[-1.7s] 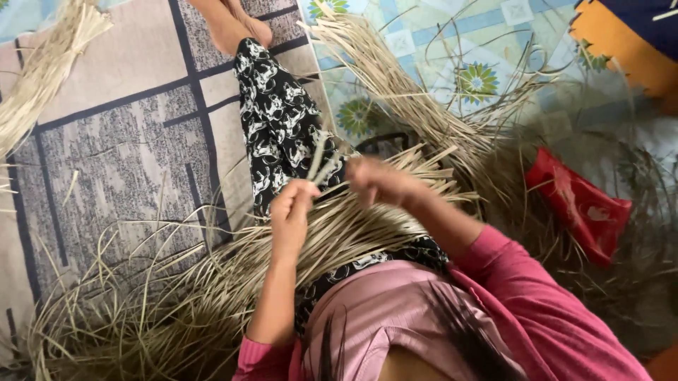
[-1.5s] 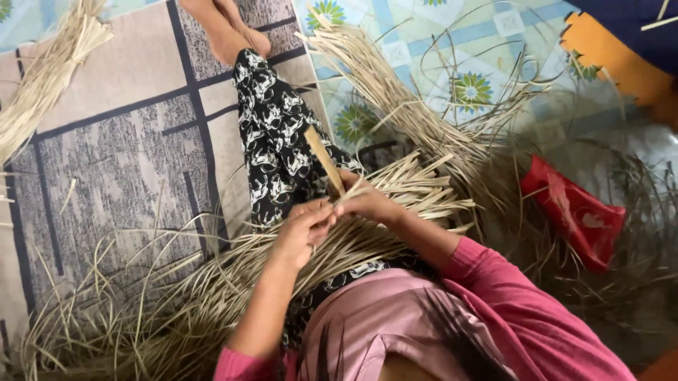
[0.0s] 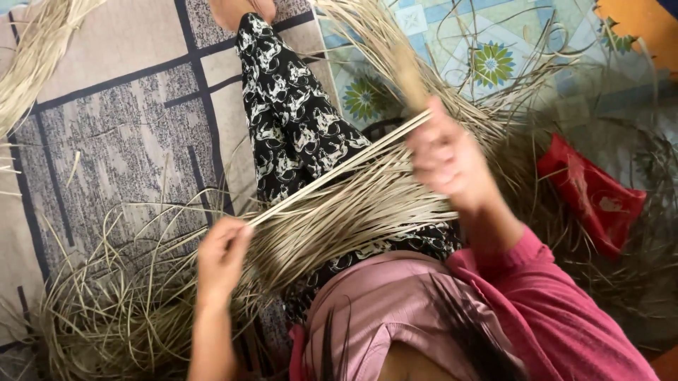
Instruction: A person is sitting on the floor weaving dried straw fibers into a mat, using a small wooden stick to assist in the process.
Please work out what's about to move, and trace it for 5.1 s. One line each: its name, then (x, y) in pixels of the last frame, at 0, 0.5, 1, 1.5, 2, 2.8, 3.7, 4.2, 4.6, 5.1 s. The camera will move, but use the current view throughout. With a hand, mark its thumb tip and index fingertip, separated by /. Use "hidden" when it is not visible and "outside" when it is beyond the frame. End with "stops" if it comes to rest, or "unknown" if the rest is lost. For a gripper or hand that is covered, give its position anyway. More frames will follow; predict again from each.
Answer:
flat wooden stick: (412, 85) (310, 166) (333, 157) (323, 144) (327, 163) (427, 59) (329, 157) (328, 161) (333, 157) (418, 94)
thin dried straw strands: (339, 169) (363, 134) (317, 199) (360, 146) (362, 155) (333, 121) (343, 164) (354, 159) (357, 169) (367, 149)
left hand: (251, 226)/(253, 224) (311, 201)/(319, 204) (288, 240)/(289, 231) (299, 197)/(291, 175) (333, 198)/(338, 198) (294, 171)/(299, 172) (334, 181)/(332, 173) (336, 190)/(339, 175) (345, 184)/(348, 168) (301, 194)/(296, 181)
right hand: (438, 85)/(436, 124) (330, 189)/(337, 200) (348, 165)/(376, 187) (336, 176)/(329, 179) (341, 187)/(360, 214) (455, 12)/(432, 62) (349, 158)/(344, 190) (344, 165)/(353, 195) (353, 160)/(360, 189) (440, 107)/(443, 120)

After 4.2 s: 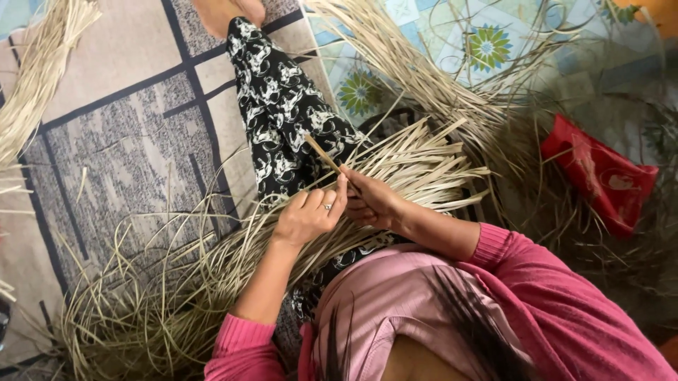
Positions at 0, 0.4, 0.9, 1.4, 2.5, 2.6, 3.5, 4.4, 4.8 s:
flat wooden stick: (329, 162) (333, 158) (415, 88) (353, 149) (329, 159) (327, 145) (352, 168) (369, 113) (399, 110)
thin dried straw strands: (355, 159) (357, 168) (367, 147) (347, 129) (325, 146) (337, 155) (346, 141) (344, 161) (344, 139)
left hand: (338, 191)/(339, 175) (345, 185)/(347, 168) (304, 196)/(297, 184) (317, 165)/(312, 164) (316, 163)/(319, 157) (325, 167)/(326, 161) (322, 166)/(323, 154) (310, 196)/(311, 182) (289, 184)/(293, 182)
right hand: (345, 165)/(356, 195) (354, 159)/(362, 188) (439, 101)/(442, 113) (374, 131)/(360, 163) (350, 163)/(337, 181) (349, 161)/(337, 178) (360, 160)/(360, 185) (389, 119)/(392, 146) (426, 75)/(409, 73)

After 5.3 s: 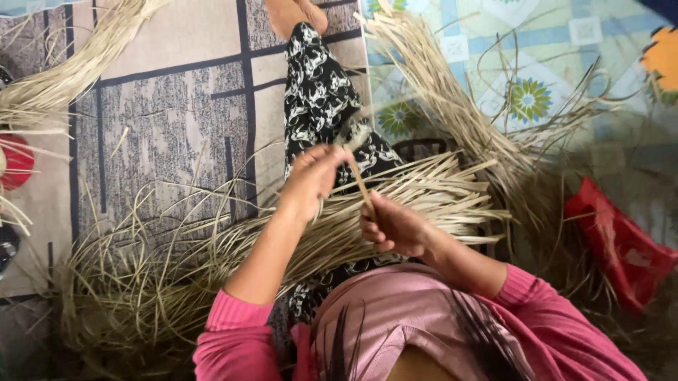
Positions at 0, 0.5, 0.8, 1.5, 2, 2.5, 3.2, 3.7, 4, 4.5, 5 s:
flat wooden stick: (360, 182) (366, 147) (364, 153) (387, 140) (385, 148) (353, 169) (381, 110) (364, 140) (349, 156) (425, 104) (362, 155)
thin dried straw strands: (355, 138) (365, 186) (364, 187) (362, 184) (376, 138) (369, 171) (343, 169) (387, 148) (380, 162) (370, 164) (306, 132)
left hand: (338, 150)/(344, 155) (365, 183)/(368, 193) (364, 190)/(371, 203) (329, 202)/(339, 213) (342, 183)/(353, 190) (357, 201)/(361, 211) (284, 174)/(258, 157) (369, 184)/(370, 182) (366, 191)/(367, 197) (302, 187)/(307, 190) (306, 167)/(306, 165)
right hand: (377, 187)/(368, 209) (377, 171)/(363, 191) (377, 173)/(366, 203) (404, 165)/(411, 182) (412, 130)/(389, 171) (372, 181)/(376, 205) (396, 138)/(397, 154) (376, 169)/(374, 192) (367, 178)/(374, 202) (450, 120)/(450, 151) (374, 180)/(375, 190)

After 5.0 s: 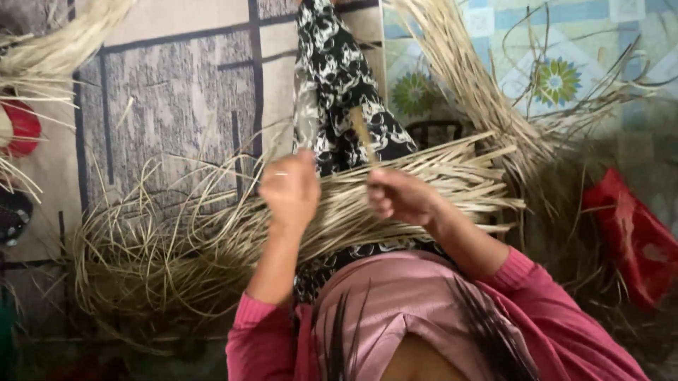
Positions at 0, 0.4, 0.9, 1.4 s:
flat wooden stick: (366, 142) (355, 140) (374, 133) (481, 91)
thin dried straw strands: (306, 116) (365, 182) (374, 174) (383, 137)
left hand: (307, 155)/(307, 153) (362, 178)/(360, 177) (351, 177)/(357, 173) (286, 164)/(286, 165)
right hand: (378, 168)/(379, 179) (370, 163)/(369, 193) (396, 147)/(408, 176) (507, 104)/(511, 128)

